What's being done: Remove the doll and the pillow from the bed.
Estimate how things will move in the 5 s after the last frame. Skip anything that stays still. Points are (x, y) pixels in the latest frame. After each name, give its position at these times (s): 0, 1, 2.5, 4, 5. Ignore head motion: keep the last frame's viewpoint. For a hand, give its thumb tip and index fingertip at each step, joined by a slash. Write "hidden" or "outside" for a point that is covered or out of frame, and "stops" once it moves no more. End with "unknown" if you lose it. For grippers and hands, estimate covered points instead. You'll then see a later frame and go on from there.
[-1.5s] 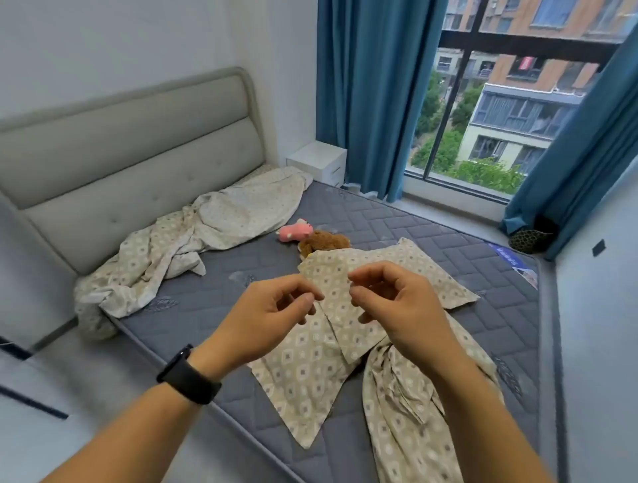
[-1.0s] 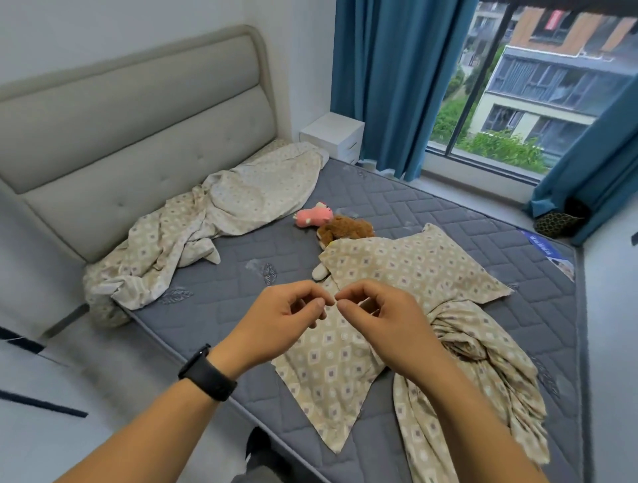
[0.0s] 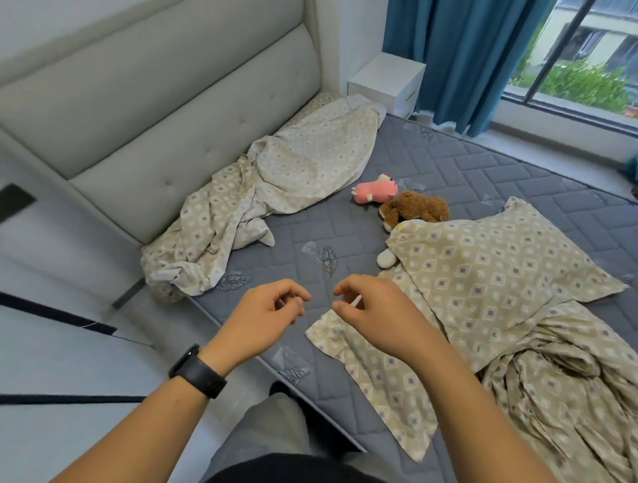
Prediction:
beige patterned bed sheet: (254, 189) (254, 189) (252, 184) (282, 215) (294, 220)
left hand: (296, 301)/(309, 302) (173, 214)/(181, 213) (211, 202)/(221, 203) (248, 264)/(253, 262) (383, 370)/(380, 378)
right hand: (334, 300)/(333, 291) (203, 211)/(208, 212) (210, 194)/(216, 194) (286, 273)/(286, 286) (426, 400)/(426, 402)

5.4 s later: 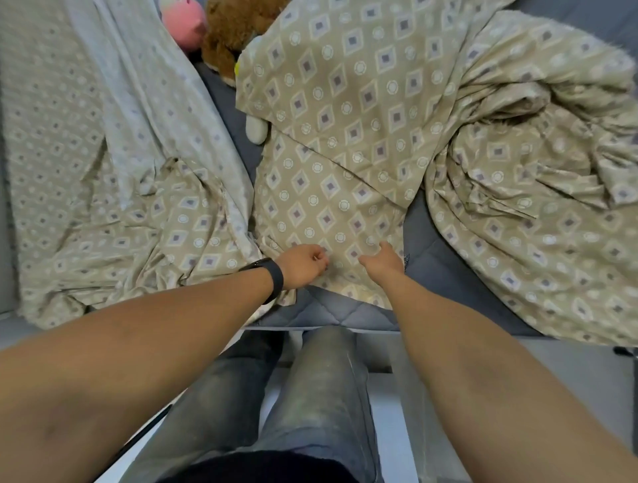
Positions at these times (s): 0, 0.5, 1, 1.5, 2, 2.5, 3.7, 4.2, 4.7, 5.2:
beige patterned pillow: (324, 214) (311, 203) (338, 193) (354, 216) (276, 100) (49, 71) (51, 175) stops
left hand: (323, 260)/(321, 269) (303, 248)/(306, 254) (263, 232)/(243, 235) (230, 235)/(241, 218) outside outside (11, 230)/outside (218, 265)/(216, 280) (162, 262)/(175, 272) (140, 206)/(155, 213)
right hand: (362, 257)/(380, 246) (337, 220)/(352, 232) (375, 207)/(375, 202) (370, 262)/(389, 234) outside outside (41, 260)/(66, 268) (243, 265)/(260, 253) (225, 243)/(231, 247) (216, 187)/(223, 183)

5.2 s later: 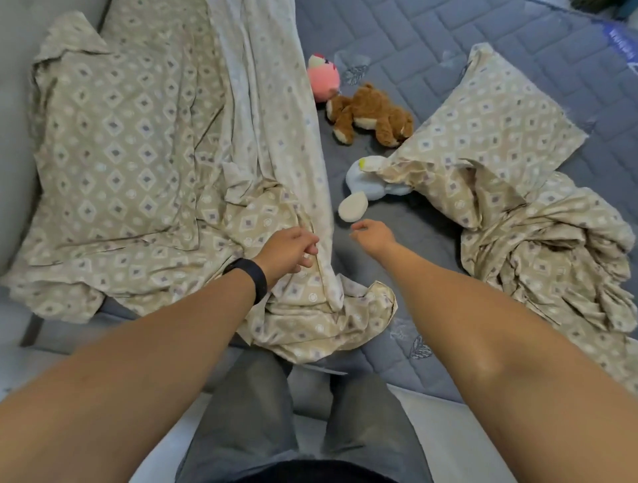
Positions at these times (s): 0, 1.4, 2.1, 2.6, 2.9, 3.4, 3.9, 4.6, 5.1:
blue and white plush doll: (371, 179) (364, 264) (415, 264) (403, 223) (372, 259) (345, 252) (325, 251) (323, 212) (270, 221)
left hand: (314, 236)/(315, 244) (352, 302)/(313, 235) (456, 336)/(425, 282) (426, 306)/(448, 269) (404, 289)/(420, 252) (352, 315)/(345, 295) (340, 263)/(311, 232) (338, 238)/(302, 228) (261, 270)/(225, 239)
right hand: (353, 233)/(352, 230) (388, 243)/(377, 241) (540, 332)/(515, 314) (497, 295)/(492, 286) (442, 272)/(428, 266) (404, 309)/(398, 312) (377, 271)/(373, 267) (363, 241)/(364, 253) (271, 245)/(309, 241)

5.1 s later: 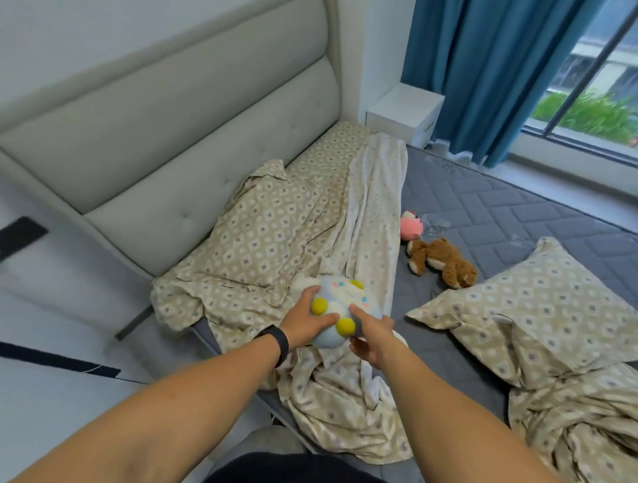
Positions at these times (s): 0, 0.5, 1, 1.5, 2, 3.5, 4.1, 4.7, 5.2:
beige patterned pillow: (538, 314) (538, 314) (538, 314) (538, 314) (547, 328) (426, 347) (409, 367) (394, 297) (321, 239)
blue and white plush doll: (339, 311) (314, 237) (308, 243) stops
left hand: (339, 315)/(323, 291) (269, 217)/(264, 209) (285, 257)/(281, 261) (388, 315)/(390, 317) (467, 328)/(476, 300) (414, 317)/(405, 311) (400, 333)/(400, 308) (362, 291)/(384, 264) (267, 230)/(282, 204)
right hand: (350, 304)/(373, 317) (319, 227)/(345, 231) (332, 260)/(345, 263) (441, 337)/(449, 340) (498, 351)/(522, 328) (440, 355)/(441, 330) (426, 400)/(434, 366) (407, 338)/(378, 358) (326, 272)/(342, 276)

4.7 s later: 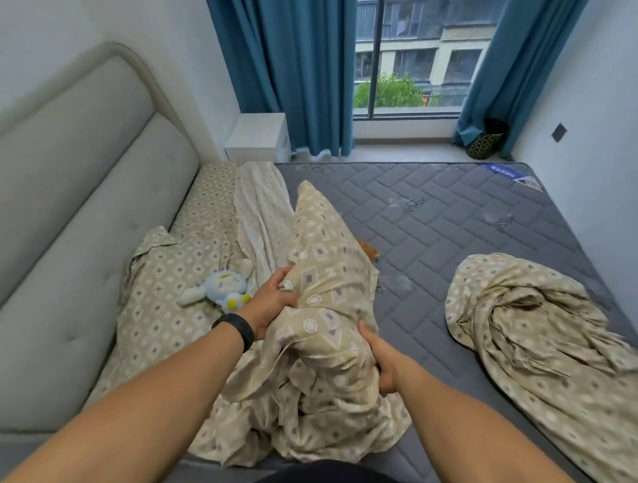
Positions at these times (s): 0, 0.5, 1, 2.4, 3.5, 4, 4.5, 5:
beige patterned pillow: (327, 294) (232, 280) (134, 257) (177, 288) stops
brown plush animal: (368, 251) (368, 251) (368, 251) (368, 251) (348, 252) (357, 273) (386, 292) (352, 286)
pink plush toy: (312, 230) (312, 230) (312, 230) (312, 230) (315, 232) (304, 264) (343, 234) (303, 274)
left hand: (297, 305)/(303, 272) (178, 301)/(181, 268) (75, 287)/(71, 272) (320, 281)/(323, 274) (324, 240)/(325, 230) (313, 275)/(321, 267) (349, 244)/(357, 220) (301, 263)/(299, 231)
right hand: (353, 321)/(341, 352) (259, 306)/(274, 302) (195, 274)/(221, 270) (361, 273)/(362, 269) (341, 254)/(351, 233) (361, 273)/(360, 256) (372, 275)/(400, 251) (338, 281)/(358, 268)

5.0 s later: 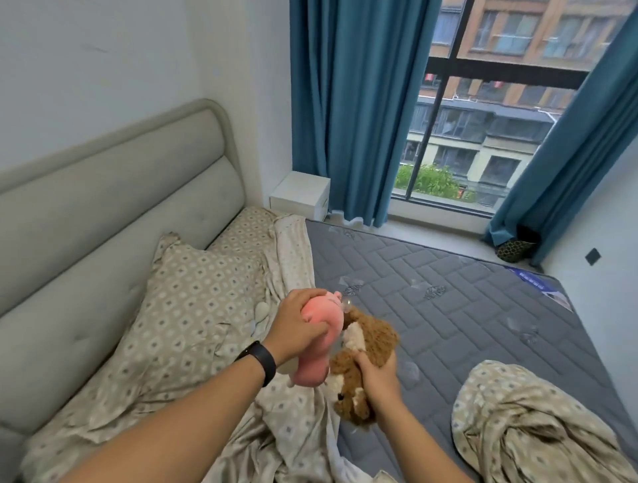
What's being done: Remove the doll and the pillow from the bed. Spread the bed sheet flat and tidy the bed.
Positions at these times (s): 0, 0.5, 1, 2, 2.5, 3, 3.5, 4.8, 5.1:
brown plush animal: (361, 361) (297, 404) (251, 303) (251, 303) (251, 303) (251, 303) (251, 303) hidden hidden
pink plush toy: (319, 337) (207, 369) (199, 370) (258, 410) (240, 380) (227, 389) (227, 389) hidden hidden
left hand: (324, 328)/(329, 296) (189, 351)/(181, 324) (174, 344)/(170, 318) (177, 366)/(183, 373) (174, 401)/(173, 410) (229, 395)/(232, 400) (367, 445)/(373, 455) outside outside
right hand: (353, 354)/(374, 346) (254, 391)/(283, 392) (250, 283)/(269, 274) (211, 392)/(243, 398) (226, 379)/(239, 384) (280, 425)/(281, 431) (405, 448)/(397, 443) outside outside

